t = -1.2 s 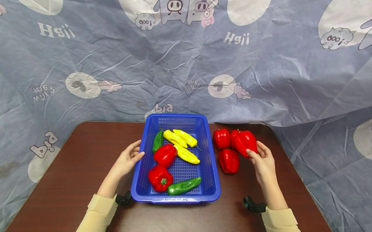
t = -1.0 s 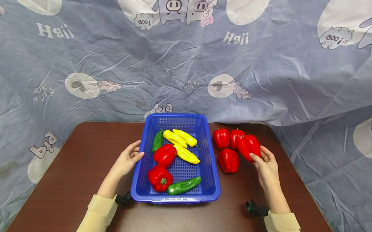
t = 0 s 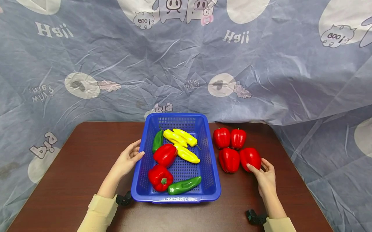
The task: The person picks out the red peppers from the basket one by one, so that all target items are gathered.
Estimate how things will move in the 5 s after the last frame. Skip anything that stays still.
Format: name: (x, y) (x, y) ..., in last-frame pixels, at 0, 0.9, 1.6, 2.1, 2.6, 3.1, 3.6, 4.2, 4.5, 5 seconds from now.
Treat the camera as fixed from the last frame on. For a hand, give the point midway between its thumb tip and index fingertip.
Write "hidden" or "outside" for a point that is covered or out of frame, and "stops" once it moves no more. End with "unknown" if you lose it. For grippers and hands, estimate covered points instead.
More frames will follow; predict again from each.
right hand: (260, 162) (257, 160) (262, 150) (252, 133) (225, 118) (193, 123) (174, 137) (169, 150) (168, 155) (169, 157)

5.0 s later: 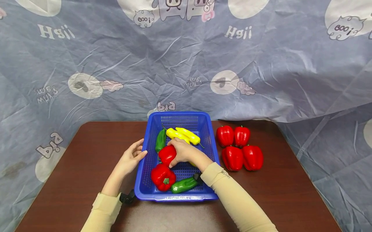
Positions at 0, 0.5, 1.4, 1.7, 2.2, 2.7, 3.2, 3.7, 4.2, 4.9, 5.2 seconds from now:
red bell pepper: (168, 155) (169, 155) (181, 133) (196, 131) (227, 138) (240, 157) (245, 175) (244, 183) stops
right hand: (172, 156) (172, 156) (187, 128) (204, 125) (235, 133) (252, 152) (254, 171) (253, 179) stops

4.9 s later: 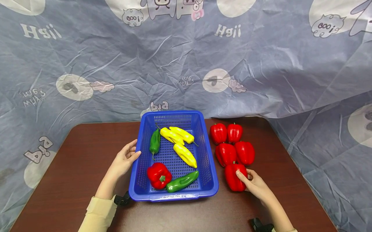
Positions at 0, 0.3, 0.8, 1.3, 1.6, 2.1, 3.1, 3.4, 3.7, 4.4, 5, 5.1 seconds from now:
right hand: (244, 172) (246, 172) (245, 174) (244, 174) (245, 174) (249, 161) (207, 127) (189, 128) (173, 135) (162, 155) (162, 166) (162, 167)

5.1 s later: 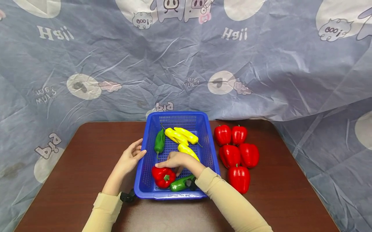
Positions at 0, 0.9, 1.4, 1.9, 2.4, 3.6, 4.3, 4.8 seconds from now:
red bell pepper: (164, 175) (161, 163) (174, 146) (205, 141) (244, 149) (265, 178) (261, 179) (260, 179)
right hand: (166, 166) (166, 156) (182, 139) (215, 136) (253, 145) (274, 174) (269, 175) (270, 175)

